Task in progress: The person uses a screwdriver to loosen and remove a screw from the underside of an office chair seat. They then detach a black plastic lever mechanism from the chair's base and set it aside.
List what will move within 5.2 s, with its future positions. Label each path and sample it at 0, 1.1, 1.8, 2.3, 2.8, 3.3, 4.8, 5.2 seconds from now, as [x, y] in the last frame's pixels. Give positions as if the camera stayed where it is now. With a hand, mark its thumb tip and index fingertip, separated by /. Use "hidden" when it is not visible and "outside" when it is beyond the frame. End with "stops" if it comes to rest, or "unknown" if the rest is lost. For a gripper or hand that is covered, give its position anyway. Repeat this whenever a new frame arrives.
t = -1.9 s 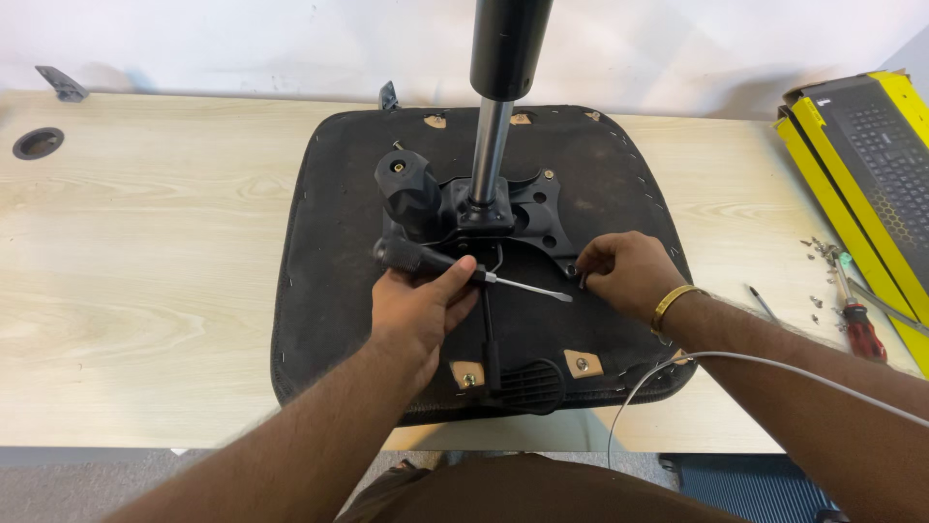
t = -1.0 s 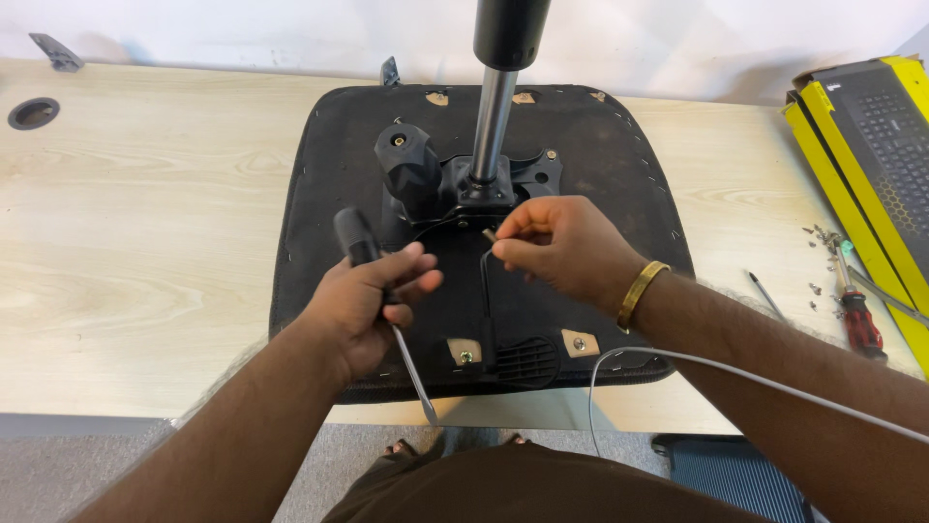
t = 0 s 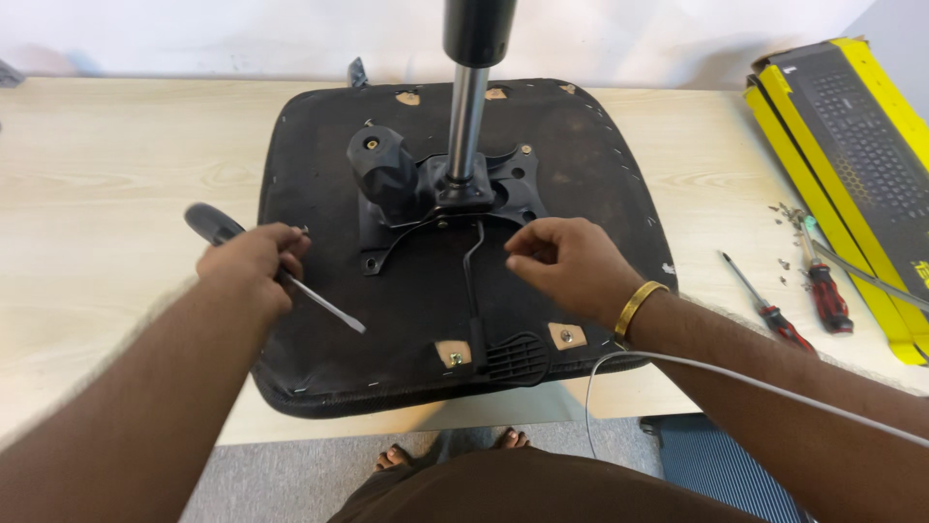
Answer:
black office chair seat with mechanism: [464, 244] [464, 244] [456, 238] [459, 243] [451, 242] [452, 248] [447, 244] [441, 246]
black-handled flathead screwdriver: [273, 267] [279, 243] [250, 390] [247, 388] [262, 397] [302, 387] [302, 382] [335, 400]
metal mounting screw: [303, 230] [328, 134] stops
left hand: [293, 228]/[278, 235] [304, 203]/[300, 209] [301, 352]/[257, 374] [297, 337]/[257, 352] [302, 337]/[273, 367] [338, 340]/[306, 357] [322, 328]/[310, 345] [358, 334]/[347, 362]
right hand: [513, 264]/[513, 254] [589, 318]/[586, 263] [604, 289]/[652, 216] [594, 290]/[650, 222] [593, 304]/[607, 326] [594, 304]/[610, 335] [545, 334]/[558, 347] [558, 287]/[561, 298]

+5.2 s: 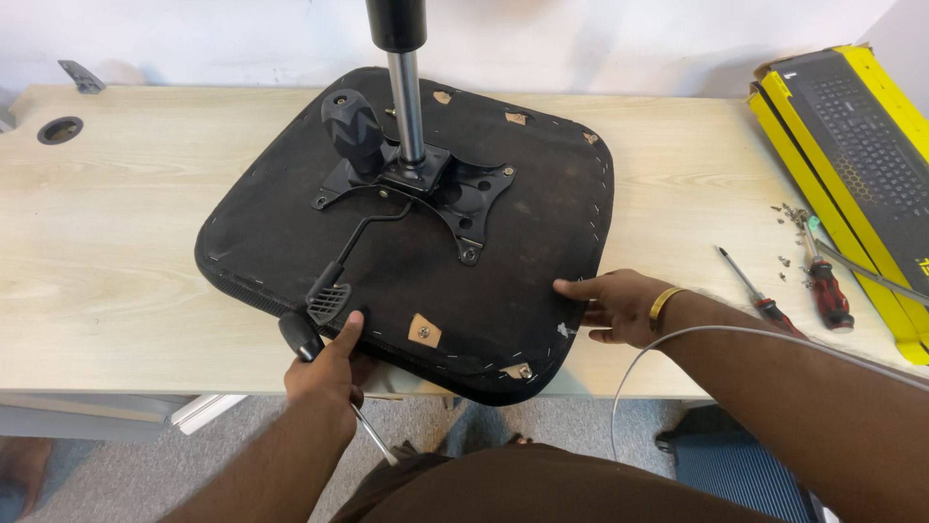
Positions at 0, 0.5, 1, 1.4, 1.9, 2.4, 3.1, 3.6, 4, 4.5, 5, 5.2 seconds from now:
black office chair seat with mechanism: [417, 230] [417, 234] [406, 234] [404, 242] [409, 242] [419, 235] [413, 232] [416, 231] [421, 237] [429, 241] [436, 245] [440, 249]
black-handled flathead screwdriver: [331, 381] [316, 372] [282, 374] [268, 368] [270, 365] [273, 354] [265, 351] [262, 345] [252, 336] [246, 302] [250, 276] [258, 290]
left hand: [357, 320]/[346, 346] [347, 316]/[327, 332] [306, 309]/[286, 338] [295, 298]/[268, 315] [300, 296]/[276, 315] [312, 288]/[290, 310] [303, 286]/[286, 304] [301, 287]/[285, 303] [297, 274]/[285, 289] [296, 251]/[287, 259] [305, 233]/[296, 240] [305, 238]/[290, 258]
right hand: [557, 285]/[564, 298] [550, 312]/[567, 321] [528, 324]/[548, 338] [579, 234]/[622, 168] [580, 237]/[604, 162] [599, 245]/[630, 189] [590, 245]/[579, 170] [598, 254]/[590, 182] [610, 266]/[603, 191] [617, 299]/[628, 217] [614, 336]/[645, 250] [619, 341]/[645, 255]

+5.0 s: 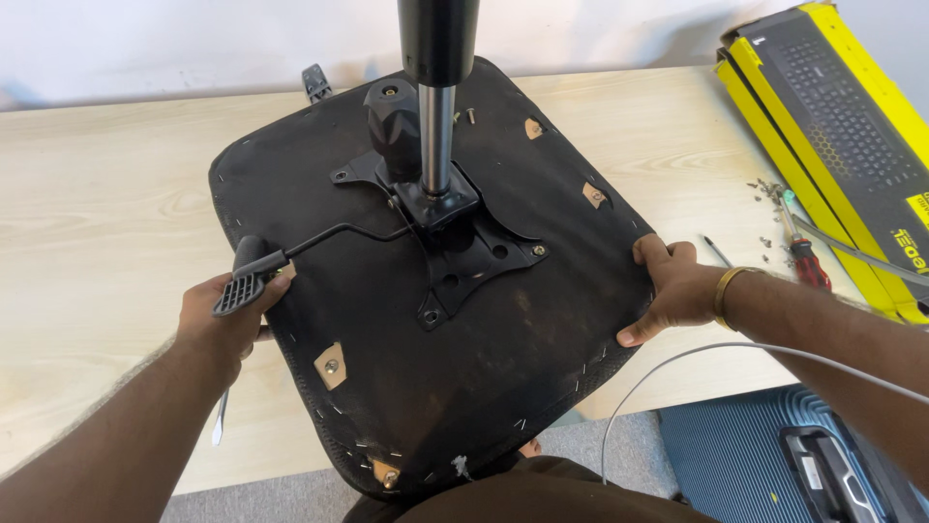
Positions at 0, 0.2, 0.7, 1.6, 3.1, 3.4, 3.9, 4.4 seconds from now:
black-handled flathead screwdriver: [232, 334] [244, 348] [254, 380] [243, 363] [518, 343] [576, 270] [620, 243] [621, 231]
left hand: [288, 279]/[277, 285] [289, 284]/[273, 305] [297, 339]/[288, 348] [285, 317]/[281, 325] [529, 372]/[531, 341] [539, 368]/[512, 267] unknown
right hand: [624, 345]/[637, 253] [628, 349]/[638, 257] [623, 350]/[637, 264] [614, 378]/[637, 285] [539, 383]/[513, 325] [604, 305]/[596, 263] [638, 259]/[652, 238] [634, 213]/[673, 245]

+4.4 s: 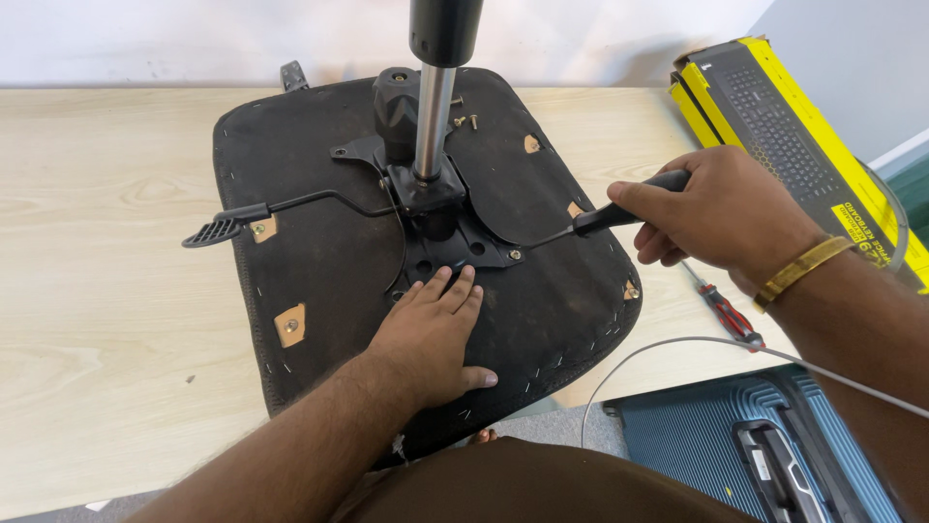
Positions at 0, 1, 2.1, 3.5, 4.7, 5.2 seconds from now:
black-handled flathead screwdriver: [605, 216] [571, 197] [557, 175] [550, 172] [561, 174] [560, 172]
right hand: [618, 199]/[651, 231] [580, 126]/[623, 155] [554, 143]/[584, 130] [568, 139]/[577, 105] [592, 149]/[583, 111] [586, 137]/[587, 98]

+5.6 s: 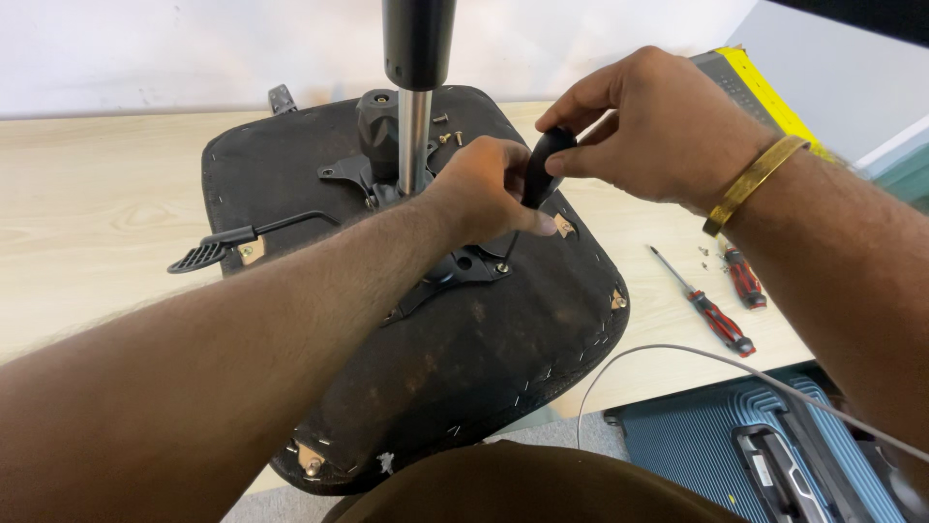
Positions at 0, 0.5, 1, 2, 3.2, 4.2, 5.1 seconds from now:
left hand: [552, 231]/[535, 182] [549, 230]/[537, 180] [554, 227]/[536, 180] [544, 224]/[533, 184] [547, 220]/[535, 180] [542, 219]/[531, 185] [540, 217]/[528, 183]

